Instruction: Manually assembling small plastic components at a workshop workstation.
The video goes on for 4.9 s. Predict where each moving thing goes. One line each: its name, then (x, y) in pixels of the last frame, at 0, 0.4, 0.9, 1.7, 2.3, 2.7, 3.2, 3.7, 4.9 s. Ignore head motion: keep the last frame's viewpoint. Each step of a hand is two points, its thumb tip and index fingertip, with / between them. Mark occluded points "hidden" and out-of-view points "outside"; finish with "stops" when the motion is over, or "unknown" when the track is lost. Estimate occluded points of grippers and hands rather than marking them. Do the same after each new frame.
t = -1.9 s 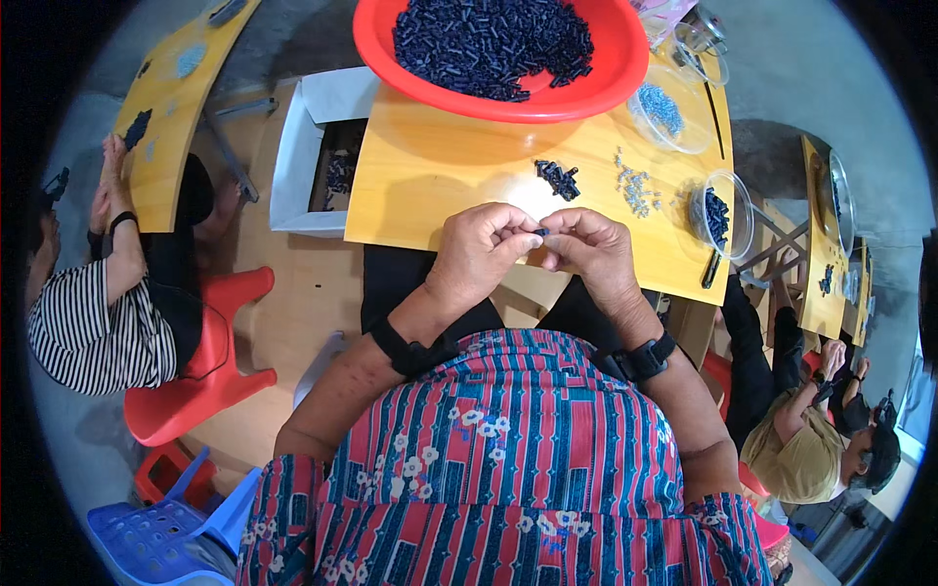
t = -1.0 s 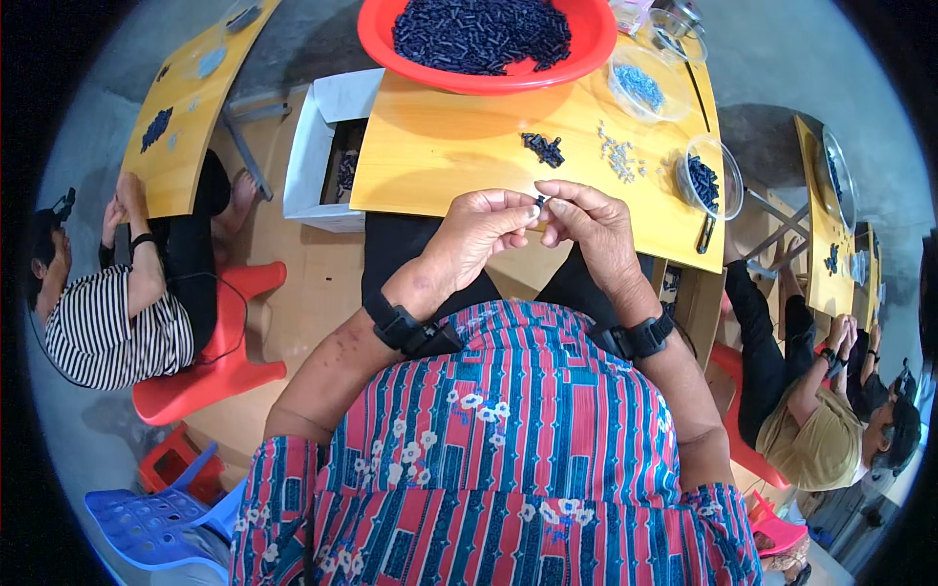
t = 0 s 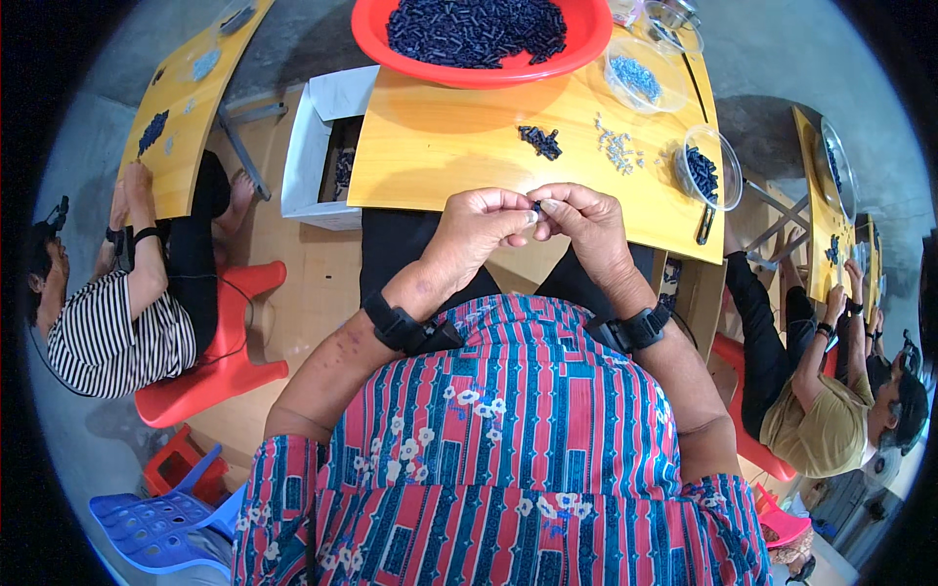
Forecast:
left hand: (529, 215)/(533, 211) (524, 213)/(527, 207) (523, 208)/(527, 193) (514, 213)/(517, 209) (524, 213)/(526, 209) (525, 214)/(527, 206) (523, 217)/(524, 210) (524, 218)/(524, 211) (534, 220)/(534, 214)
right hand: (543, 202)/(528, 196) (534, 207)/(523, 195) (628, 173)/(624, 161) (573, 182)/(578, 172) (582, 179)/(583, 179) (587, 184)/(583, 175) (576, 205)/(568, 195) (575, 186)/(572, 180) (592, 186)/(595, 186)

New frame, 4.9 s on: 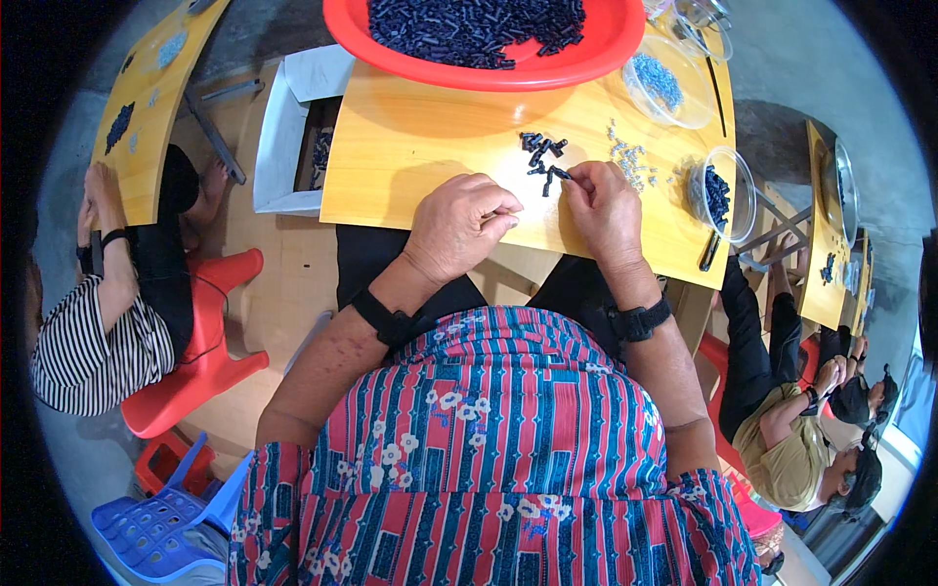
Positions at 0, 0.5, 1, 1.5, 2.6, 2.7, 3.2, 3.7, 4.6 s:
small dark blue plastic tube: (558, 173) (560, 166) (565, 171) (549, 184) (517, 189) (516, 189) (510, 197) (497, 172) (502, 178)
left hand: (511, 217)/(510, 211) (507, 212)/(508, 206) (516, 219)/(523, 208) (540, 202)/(543, 185) (514, 199)/(516, 196) (514, 199)/(515, 194) (507, 206)/(505, 201) (495, 182)/(495, 174) (498, 188)/(498, 177)
right hand: (574, 182)/(577, 182) (571, 178)/(573, 172) (576, 182)/(582, 176) (557, 198)/(561, 187) (545, 171)/(542, 169) (544, 174)/(543, 171) (552, 187)/(556, 185) (621, 191)/(627, 185) (622, 201)/(626, 196)

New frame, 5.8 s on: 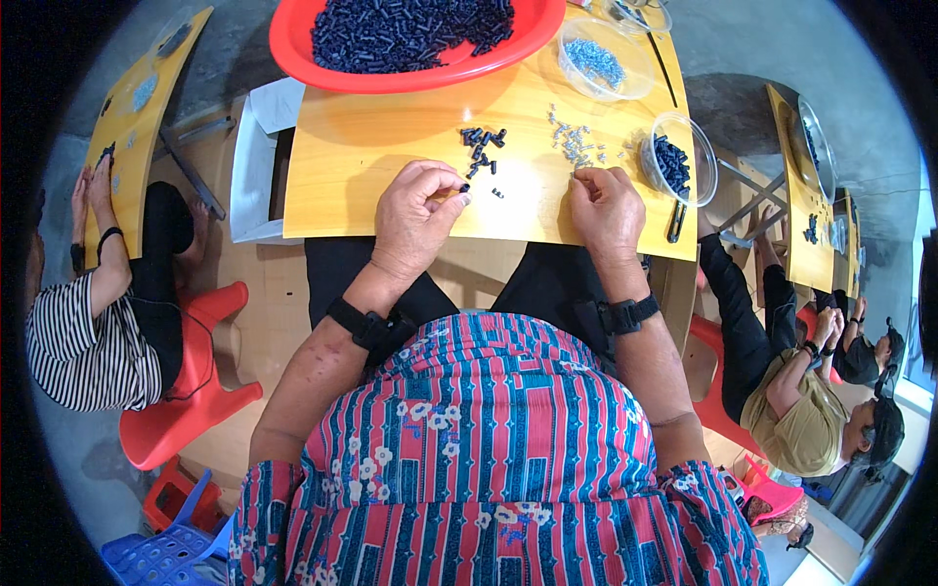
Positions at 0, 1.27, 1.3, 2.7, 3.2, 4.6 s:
small dark blue plastic tube: (465, 188) (494, 208) (493, 210) (488, 202) (491, 210) hidden
left hand: (460, 197)/(459, 189) (487, 222)/(491, 209) (488, 224)/(492, 211) (483, 211)/(487, 208) (485, 219)/(490, 218) (476, 221)/(483, 218)
right hand: (580, 182)/(582, 179) (522, 206)/(514, 192) (519, 208)/(511, 195) (498, 194)/(496, 184) (506, 211)/(497, 196) (501, 229)/(484, 210)

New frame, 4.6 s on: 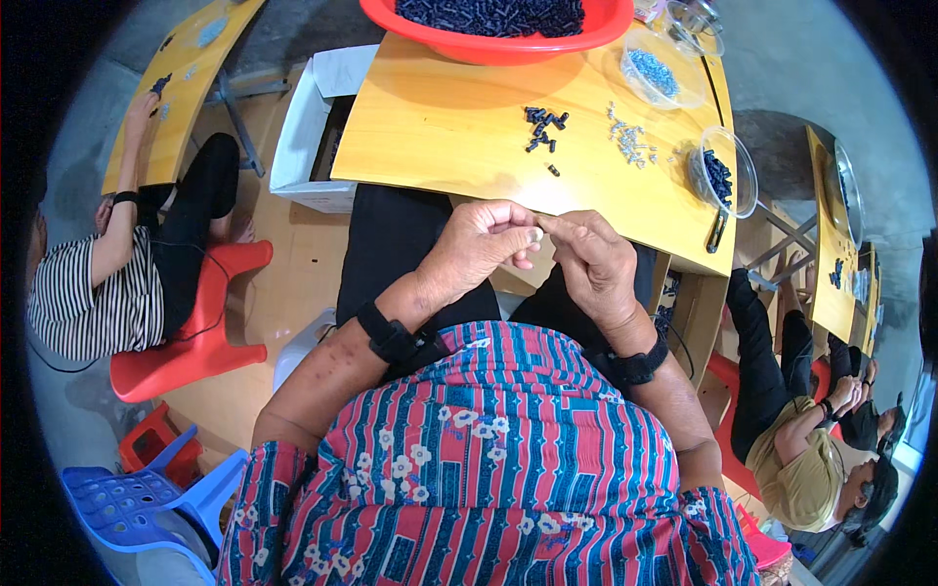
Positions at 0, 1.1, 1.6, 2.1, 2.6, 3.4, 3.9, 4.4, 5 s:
small dark plastic cap: (553, 170) (553, 170) (553, 170) (553, 170) (558, 182) (558, 222) (546, 230) hidden hidden
left hand: (535, 232)/(541, 232) (541, 236)/(545, 236) (545, 241)/(551, 237) (538, 234)/(543, 234) (542, 238)/(547, 237) (550, 237)/(555, 234) stops
right hand: (559, 242)/(546, 220) (557, 239)/(558, 230) (565, 245)/(563, 234) (584, 197)/(583, 185) (571, 191)/(567, 181) (572, 214)/(561, 199) (568, 223)/(556, 211) (567, 224)/(558, 212) (562, 229)/(555, 217)

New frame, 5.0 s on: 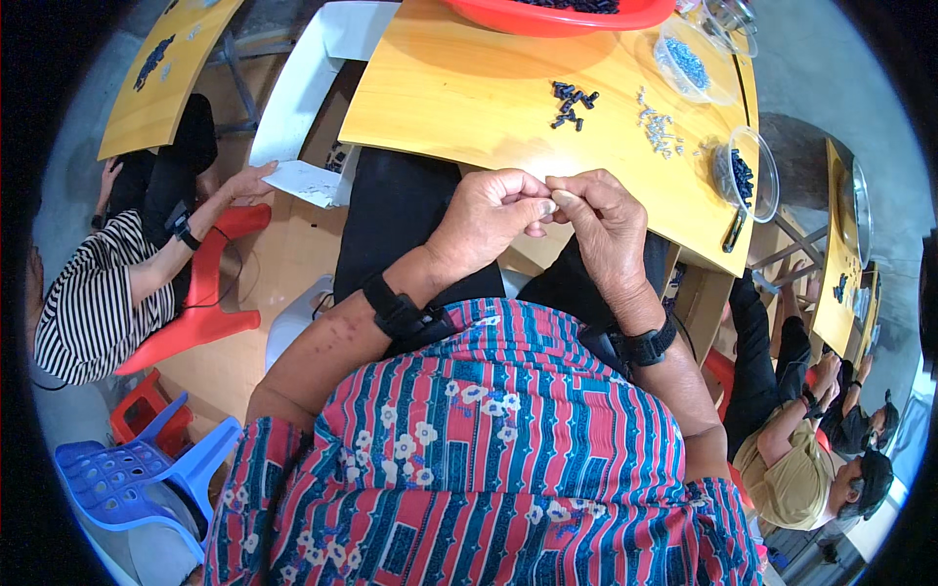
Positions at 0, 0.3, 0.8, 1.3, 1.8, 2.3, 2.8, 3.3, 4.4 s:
left hand: (547, 205)/(551, 207) (541, 194)/(547, 194) (542, 195)/(546, 193) (550, 199)/(552, 195) (539, 179)/(539, 170) (545, 184)/(543, 178) (554, 204)/(546, 193) (551, 208)/(548, 200) (552, 216)/(550, 209)
right hand: (557, 198)/(551, 184) (558, 201)/(545, 169) (559, 193)/(549, 170) (562, 198)/(551, 171) (574, 177)/(564, 159) (559, 177)/(561, 174) (559, 187)/(565, 184) (557, 203)/(572, 202) (555, 213)/(583, 208)

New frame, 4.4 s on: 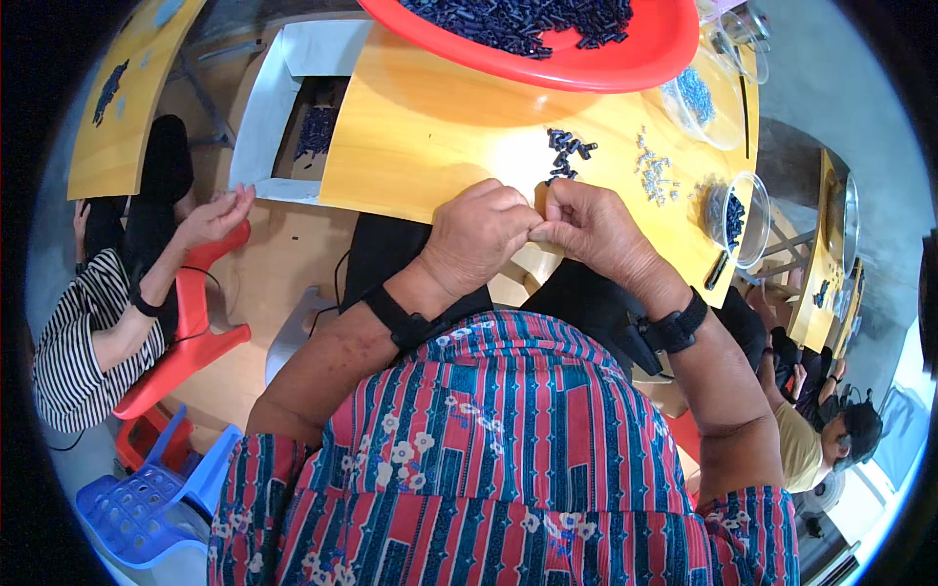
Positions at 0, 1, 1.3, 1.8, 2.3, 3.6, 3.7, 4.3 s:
small dark blue plastic tube: hidden (539, 200) (561, 200) hidden hidden hidden hidden hidden
left hand: (529, 234)/(528, 228) (535, 212)/(532, 215) (537, 205)/(542, 202) (500, 196)/(502, 189) (501, 200)/(500, 196) (499, 205)/(498, 201) stops
right hand: (533, 231)/(560, 227) (535, 219)/(533, 188) (555, 214)/(562, 188) (735, 214)/(752, 202) (587, 193)/(581, 184) (570, 183)/(570, 165) (569, 182)/(569, 164) (572, 186)/(571, 174)

